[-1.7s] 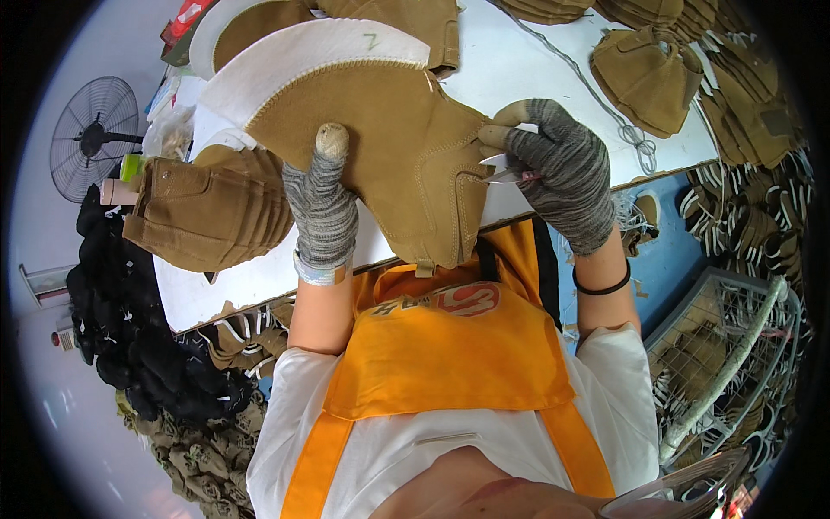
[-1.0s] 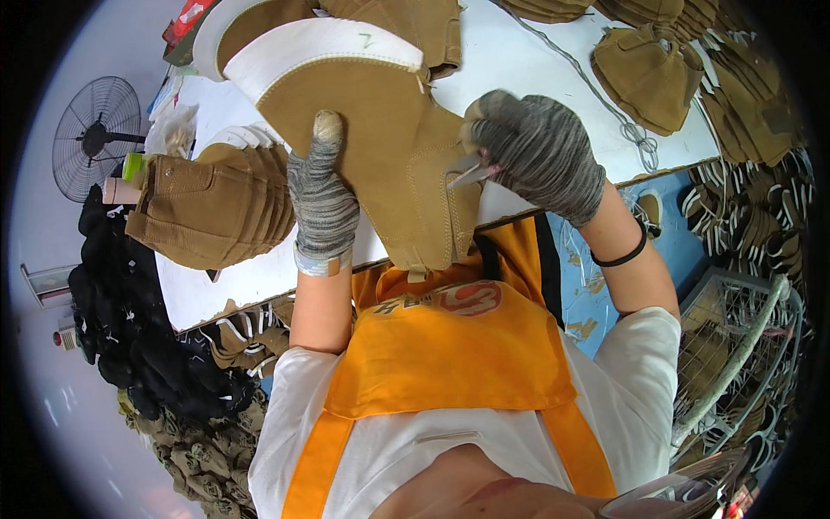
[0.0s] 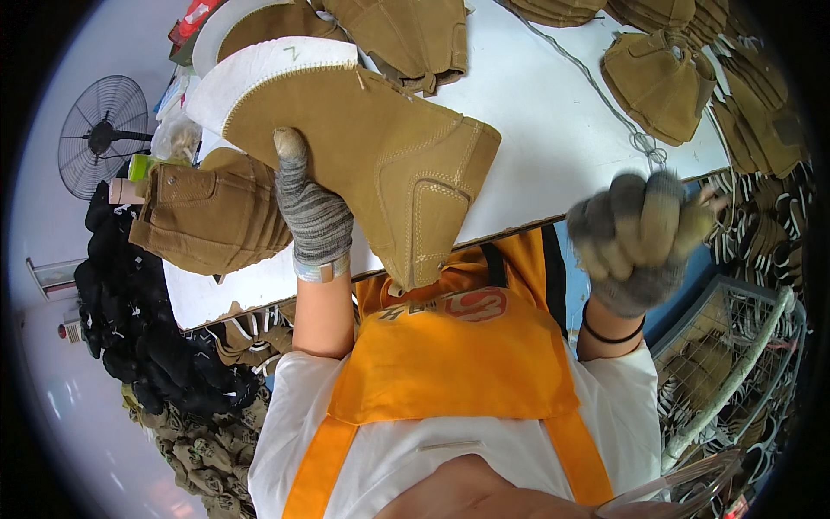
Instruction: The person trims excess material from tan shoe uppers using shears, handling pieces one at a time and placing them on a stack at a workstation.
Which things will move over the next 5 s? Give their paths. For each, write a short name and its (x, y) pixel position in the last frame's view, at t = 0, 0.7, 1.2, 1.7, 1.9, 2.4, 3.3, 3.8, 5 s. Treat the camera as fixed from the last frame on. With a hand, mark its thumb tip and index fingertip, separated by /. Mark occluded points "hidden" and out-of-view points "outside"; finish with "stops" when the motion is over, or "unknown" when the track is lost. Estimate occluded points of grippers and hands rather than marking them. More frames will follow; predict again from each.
tan shoe upper with white toe edge: (361, 145) (357, 151) (339, 152) (336, 145) (326, 143) (305, 131) (156, 162) (213, 163) (183, 215)
tan shoe upper with white toe edge: (257, 23) (257, 23) (257, 23) (257, 23) (257, 23) (257, 23) (257, 23) (257, 23) (250, 68)
left hand: (282, 131)/(318, 94) (279, 143)/(311, 94) (267, 142)/(299, 96) (244, 152)/(276, 110) (236, 155)/(267, 111) (223, 136)/(254, 92) (102, 285)/(97, 256) (169, 244)/(169, 227) (179, 216)/(144, 213)
right hand: (691, 211)/(641, 233) (506, 331)/(490, 302) (510, 338)/(489, 315) (506, 343)/(482, 322) (505, 345)/(477, 325) (405, 150)/(358, 120) (185, 63)/(184, 72) (267, 127)/(269, 119) (316, 43)/(298, 34)

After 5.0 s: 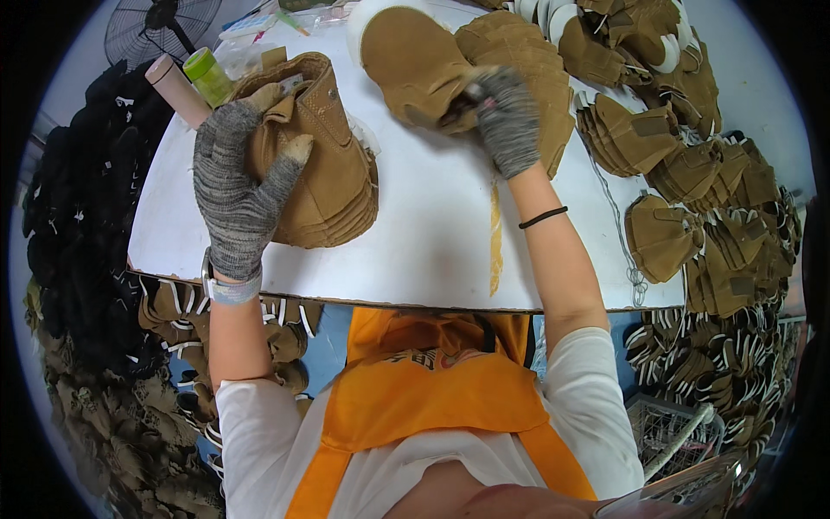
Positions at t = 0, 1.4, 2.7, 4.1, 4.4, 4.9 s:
tan shoe upper with white toe edge: (311, 149) (290, 147) stops
tan shoe upper with white toe edge: (418, 67) (565, 186) (565, 188) (529, 192) (550, 207) (517, 222)
small pink-handled shears: hidden hidden (621, 260) (616, 269) (574, 261) (528, 258)
left hand: (302, 146)/(267, 107) (558, 255)/(555, 223) (544, 204)/(542, 204) (500, 178)/(512, 164) (512, 188)/(526, 174) (510, 187)/(521, 184)
right hand: (478, 93)/(471, 75) (641, 259)/(656, 256) (599, 249)/(611, 238) (603, 256)/(611, 242) (579, 251)/(579, 238) (531, 255)/(531, 237)

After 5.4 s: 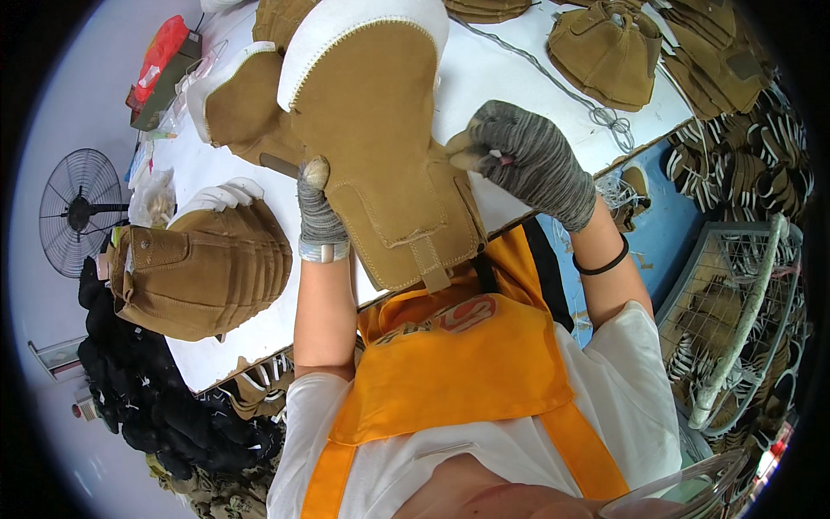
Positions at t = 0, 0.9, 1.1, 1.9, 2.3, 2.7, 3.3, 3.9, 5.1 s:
tan shoe upper with white toe edge: (383, 149) (408, 118) (416, 125) (401, 132) (391, 122) (391, 118) (399, 116) (379, 116) (374, 116)
small pink-handled shears: (497, 156) (525, 96) (508, 98) (455, 164) (445, 162) (483, 118) (451, 130) (454, 125) (491, 83)
left hand: (315, 165)/(348, 123) (342, 142)/(345, 95) (399, 173)/(394, 109) (398, 146)/(398, 129) (392, 148)/(385, 128) (381, 147)/(375, 126) (401, 154)/(382, 125) (382, 149)/(367, 125) (374, 150)/(359, 126)
right hand: (479, 161)/(471, 138) (471, 118)/(471, 105) (459, 115)/(464, 94) (459, 148)/(433, 137) (448, 151)/(419, 131) (455, 132)/(455, 100) (436, 144)/(428, 105) (435, 130)/(425, 104) (453, 85)/(462, 68)

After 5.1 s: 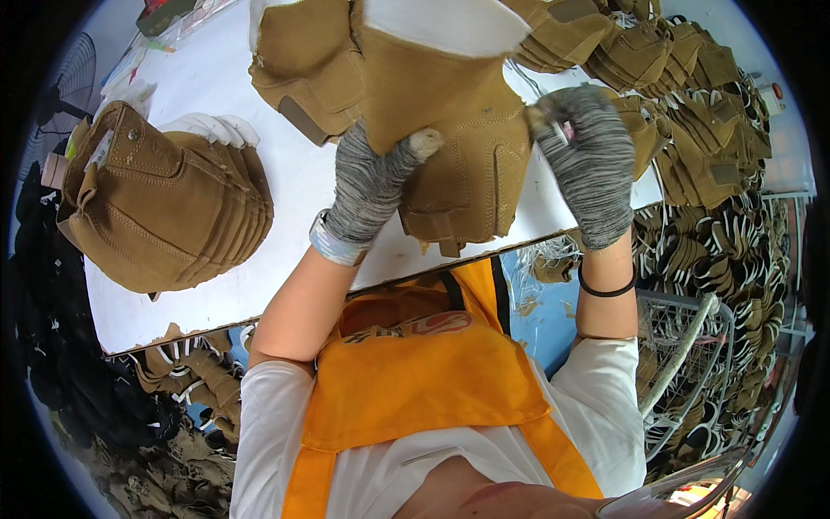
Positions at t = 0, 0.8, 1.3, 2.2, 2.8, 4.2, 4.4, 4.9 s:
tan shoe upper with white toe edge: (447, 110) (437, 115) (436, 122) (440, 124) (441, 129) (455, 112) (450, 108) (448, 108)
small pink-handled shears: (563, 131) (475, 143) (465, 159) (467, 164) (512, 163) (519, 163) (550, 163) (605, 194)
left hand: (441, 141)/(419, 112) (423, 138)/(418, 111) (418, 136)/(427, 108) (425, 138)/(429, 112) (414, 128)/(426, 105) (449, 143)/(427, 112) (444, 138)/(424, 110) (447, 136)/(420, 104)
right hand: (534, 118)/(543, 108) (491, 157)/(487, 132) (489, 174)/(480, 151) (493, 174)/(483, 155) (494, 176)/(483, 150) (487, 180)/(495, 147) (509, 165)/(516, 144) (581, 170)/(596, 151)

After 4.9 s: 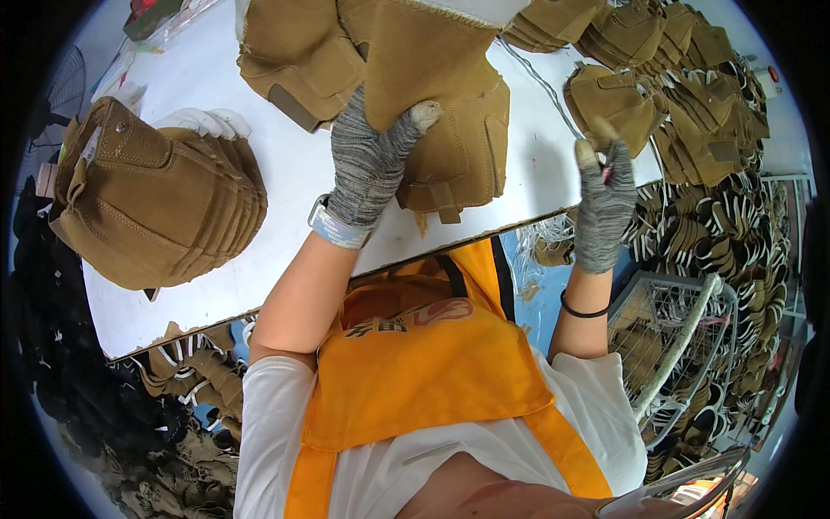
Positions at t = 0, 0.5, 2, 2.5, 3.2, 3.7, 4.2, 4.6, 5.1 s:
tan shoe upper with white toe edge: (441, 84) (464, 98) (429, 83) (425, 87) (440, 98) (438, 93) (428, 88) (425, 83) (425, 81)
small pink-handled shears: (606, 169) (508, 181) hidden (497, 163) (500, 160) (506, 164) (502, 157) (506, 159) (522, 167)
left hand: (441, 112)/(412, 82) (464, 134)/(430, 97) (433, 116)/(385, 84) (424, 115)/(379, 83) (436, 122)/(394, 91) (442, 123)/(395, 88) (425, 120)/(382, 85) (432, 115)/(381, 82) (437, 111)/(378, 79)
right hand: (580, 145)/(595, 126) (504, 182)/(509, 165) (525, 169)/(517, 166) (498, 181)/(504, 146) (505, 180)/(513, 150) (510, 182)/(515, 150) (512, 180)/(512, 147) (519, 174)/(506, 155) (543, 168)/(495, 154)

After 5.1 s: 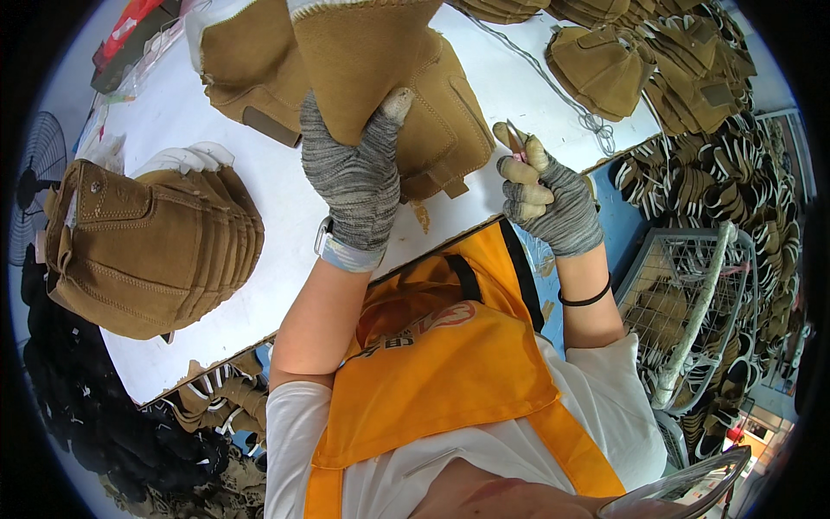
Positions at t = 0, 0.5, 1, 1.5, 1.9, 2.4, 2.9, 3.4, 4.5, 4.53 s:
tan shoe upper with white toe edge: (396, 71) (408, 73) (411, 81) (401, 71) (475, 107) (410, 82) (388, 78) (426, 77) (323, 95) (328, 97)
small pink-handled shears: (516, 143) (523, 144) (542, 116) (552, 93) (580, 104) (617, 121) (637, 143) (653, 161) (582, 124) (581, 121)
left hand: (414, 99)/(348, 79) (421, 103)/(358, 79) (407, 97)/(371, 72) (405, 100)/(377, 71) (494, 197)/(483, 144) (474, 151)/(451, 119) (442, 122)/(426, 104) (332, 87)/(390, 51) (321, 105)/(364, 66) (318, 106)/(363, 66)
right hand: (539, 140)/(486, 134) (485, 154)/(495, 123) (512, 111)/(519, 92) (522, 79)/(519, 77) (559, 74)/(529, 74) (585, 101)/(578, 90) (564, 152)/(573, 125) (643, 154)/(605, 143) (566, 125)/(544, 128) (566, 123)/(542, 124)

